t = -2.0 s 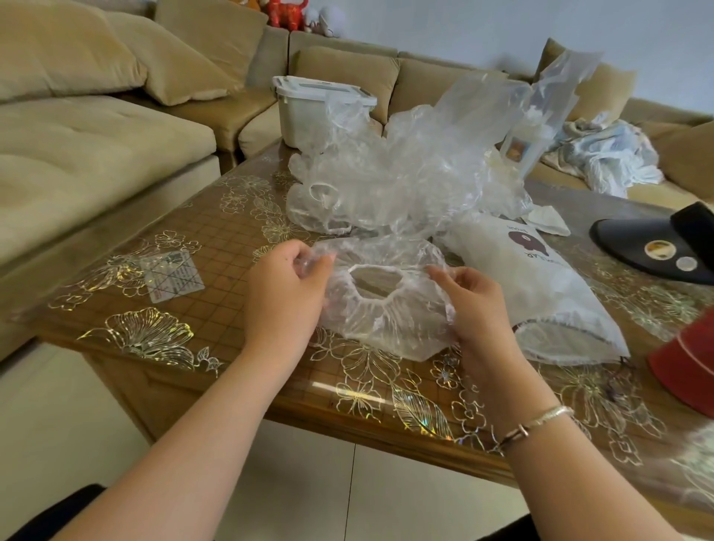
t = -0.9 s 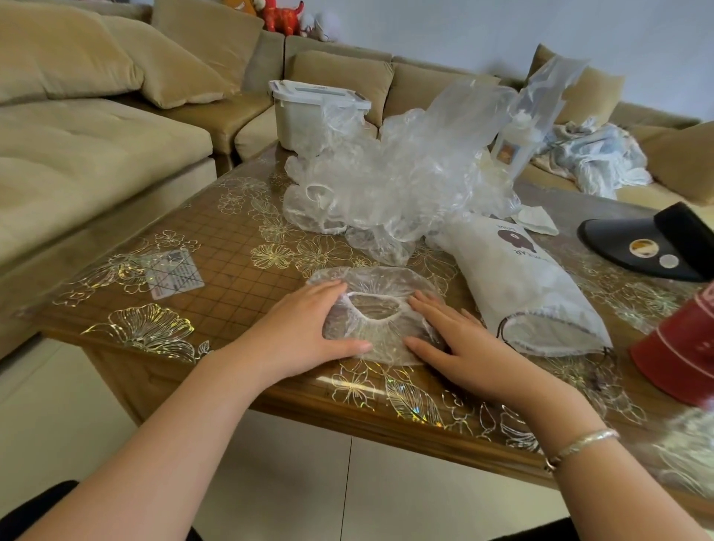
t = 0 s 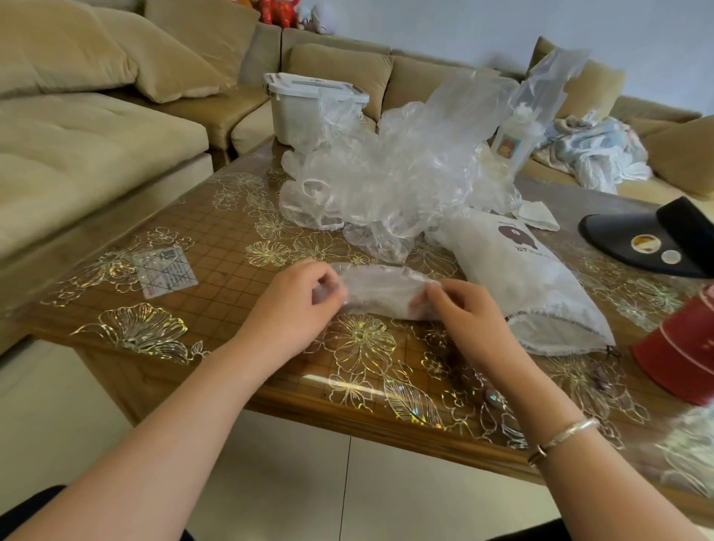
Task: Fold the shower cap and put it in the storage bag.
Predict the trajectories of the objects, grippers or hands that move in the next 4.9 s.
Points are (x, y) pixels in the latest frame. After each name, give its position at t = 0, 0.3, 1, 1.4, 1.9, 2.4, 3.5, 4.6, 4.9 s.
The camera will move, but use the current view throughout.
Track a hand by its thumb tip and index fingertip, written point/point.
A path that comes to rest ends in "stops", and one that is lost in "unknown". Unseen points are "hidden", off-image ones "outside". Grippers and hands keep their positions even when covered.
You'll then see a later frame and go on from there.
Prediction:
clear plastic shower cap: (382, 292) (376, 297) (371, 301) (370, 301) (371, 302) (367, 280) (352, 301) (354, 288) (352, 290)
left hand: (343, 288)/(340, 292) (334, 275)/(323, 299) (365, 293)/(368, 263) (363, 295)/(363, 265) (355, 292)/(344, 261) (357, 274)/(348, 278) (320, 277)/(321, 237) (346, 288)/(341, 275) (349, 291)/(342, 275)
right hand: (427, 280)/(411, 304) (424, 279)/(433, 304) (382, 291)/(372, 270) (379, 295)/(375, 267) (395, 300)/(397, 289) (401, 263)/(404, 240) (366, 330)/(369, 323) (370, 313)/(353, 295) (367, 322)/(353, 296)

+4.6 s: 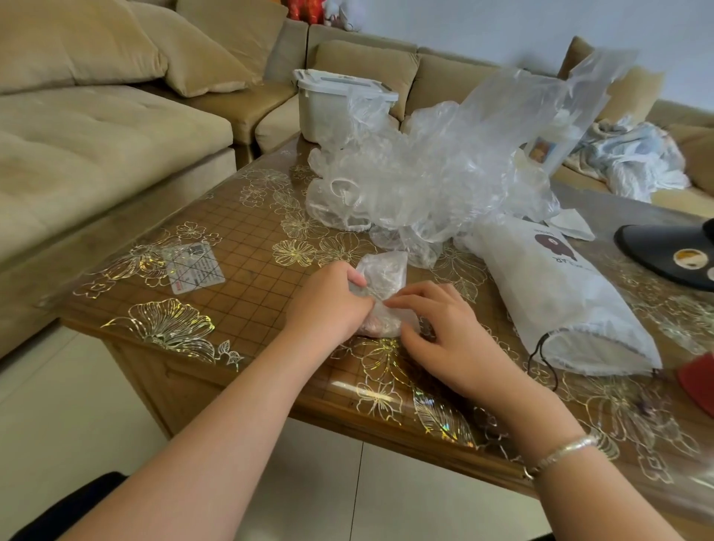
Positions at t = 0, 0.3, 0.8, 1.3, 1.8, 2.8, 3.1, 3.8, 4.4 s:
clear plastic shower cap: (383, 293) (381, 295) (384, 290) (390, 299) (394, 295) (590, 363) hidden hidden hidden
white drawstring storage bag: (561, 294) (561, 294) (561, 294) (561, 294) (561, 294) (588, 294) (574, 286) (573, 293) (582, 284)
left hand: (374, 293)/(369, 279) (378, 296)/(371, 279) (374, 294)/(376, 305) (376, 282)/(375, 251) (390, 277)/(375, 245) (584, 331)/(566, 320) (565, 318)/(558, 335) (554, 320)/(562, 344) (490, 286)/(513, 311)
right hand: (399, 320)/(382, 300) (395, 329)/(381, 301) (394, 323)/(392, 289) (404, 292)/(405, 295) (405, 286)/(411, 285) (611, 367)/(588, 346) (551, 335)/(532, 314) (564, 353)/(532, 315) (563, 316)/(532, 316)

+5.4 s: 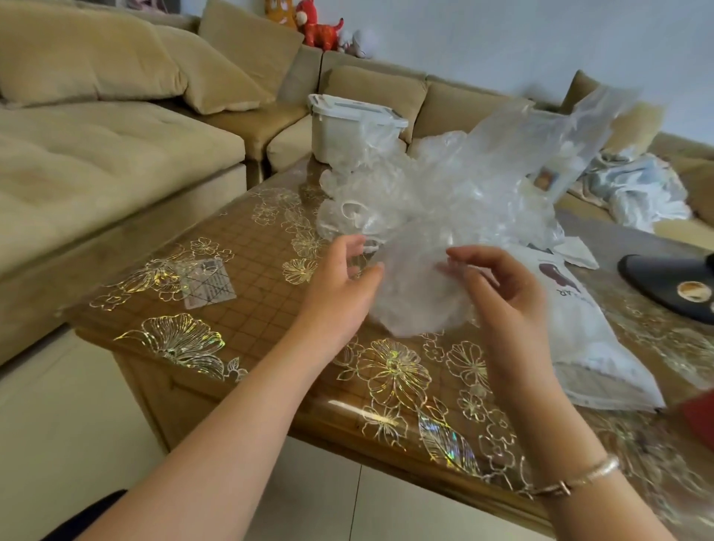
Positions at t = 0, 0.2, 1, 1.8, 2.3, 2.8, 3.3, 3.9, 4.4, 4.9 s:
clear plastic shower cap: (417, 284) (421, 328) (447, 346) (427, 331) (427, 323) (428, 339) (401, 335) (398, 334) (395, 319) (391, 324)
left hand: (384, 257)/(373, 231) (412, 267)/(412, 274) (413, 277)/(398, 297) (418, 288)/(414, 296) (366, 257)/(367, 276) (373, 303)/(374, 309) (336, 292)/(323, 274) (399, 354)/(380, 314) (345, 289)/(340, 318) (346, 290)/(355, 261)
right hand: (458, 272)/(451, 253) (465, 288)/(465, 267) (486, 303)/(461, 323) (430, 321)/(418, 318) (485, 299)/(443, 304) (473, 292)/(460, 310) (464, 300)/(475, 307) (435, 366)/(420, 332) (446, 302)/(455, 333) (437, 306)/(438, 293)

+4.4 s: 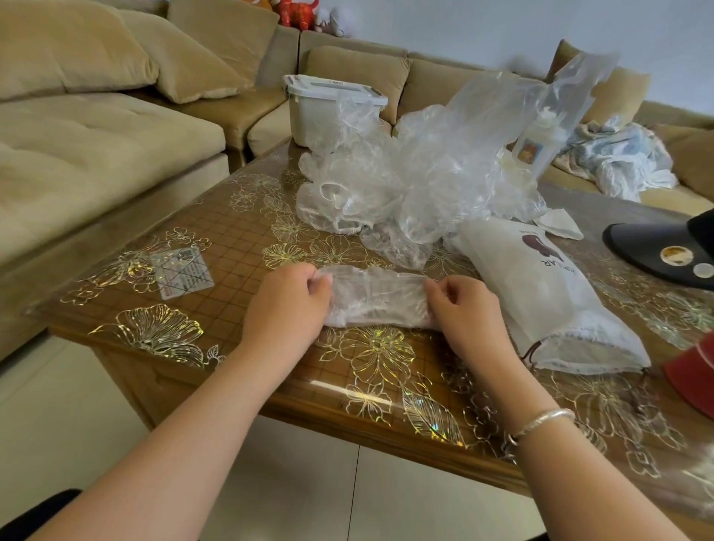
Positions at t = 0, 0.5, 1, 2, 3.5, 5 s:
left hand: (324, 270)/(321, 300) (324, 270)/(332, 241) (367, 304)/(364, 267) (333, 288)/(324, 270) (357, 292)/(363, 291) (361, 296)/(353, 304)
right hand: (428, 278)/(438, 309) (419, 282)/(420, 270) (379, 305)/(378, 271) (410, 309)/(424, 302) (378, 324)/(371, 317) (378, 309)/(375, 288)

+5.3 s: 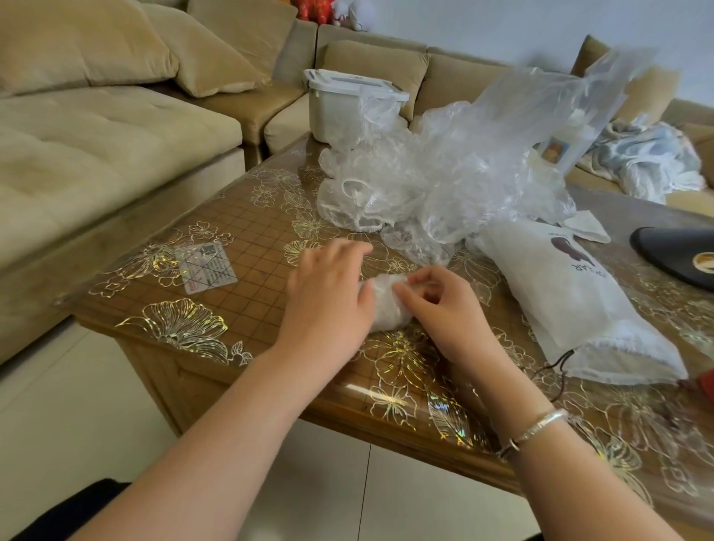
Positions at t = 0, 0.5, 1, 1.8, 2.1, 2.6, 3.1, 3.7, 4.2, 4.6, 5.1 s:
clear plastic shower cap: (386, 302) (387, 302) (506, 316) (590, 345) (546, 324) hidden hidden hidden hidden hidden hidden
clear plastic shower cap: hidden hidden hidden hidden hidden hidden hidden hidden (429, 245) (446, 291) (452, 303)
white drawstring storage bag: (578, 301) (578, 301) (578, 301) (568, 286) (550, 279) (544, 277) (552, 280) (572, 293) stops
left hand: (375, 274)/(374, 238) (385, 281)/(367, 248) (493, 296)/(481, 270) (584, 337)/(591, 332) (541, 317)/(554, 324) (522, 332)/(542, 332) (517, 309)/(531, 314) (372, 240)/(390, 245) (450, 257)/(421, 208) (423, 253)/(444, 250) (423, 265)/(449, 252)
right hand: (395, 282)/(400, 284) (393, 286)/(397, 289) (533, 315)/(547, 277) (588, 368)/(580, 337) (547, 326)/(534, 315) (527, 325)/(527, 324) (594, 332)/(559, 325) (465, 225)/(470, 194) (466, 238)/(444, 219) (537, 251)/(531, 233) (504, 282)/(500, 284)

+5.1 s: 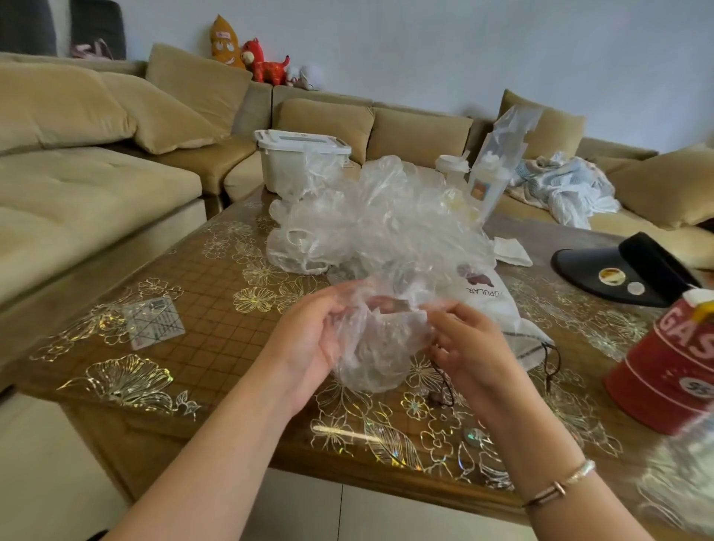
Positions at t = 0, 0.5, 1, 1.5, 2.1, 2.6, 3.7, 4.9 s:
clear plastic shower cap: (379, 335) (368, 372) (344, 320) (355, 321) (335, 349) (330, 359) (332, 351) (346, 354)
left hand: (350, 303)/(374, 290) (384, 299)/(379, 321) (331, 284)/(329, 272) (314, 290)/(300, 295) (315, 306)/(306, 329) (274, 315)/(262, 320) (282, 332)/(275, 360) (350, 326)/(358, 334)
right hand: (420, 312)/(418, 314) (385, 321)/(379, 301) (367, 308)/(357, 320) (419, 301)/(414, 301) (392, 298)/(377, 320) (388, 335)/(393, 330) (387, 332)/(398, 377) (393, 299)/(381, 308)

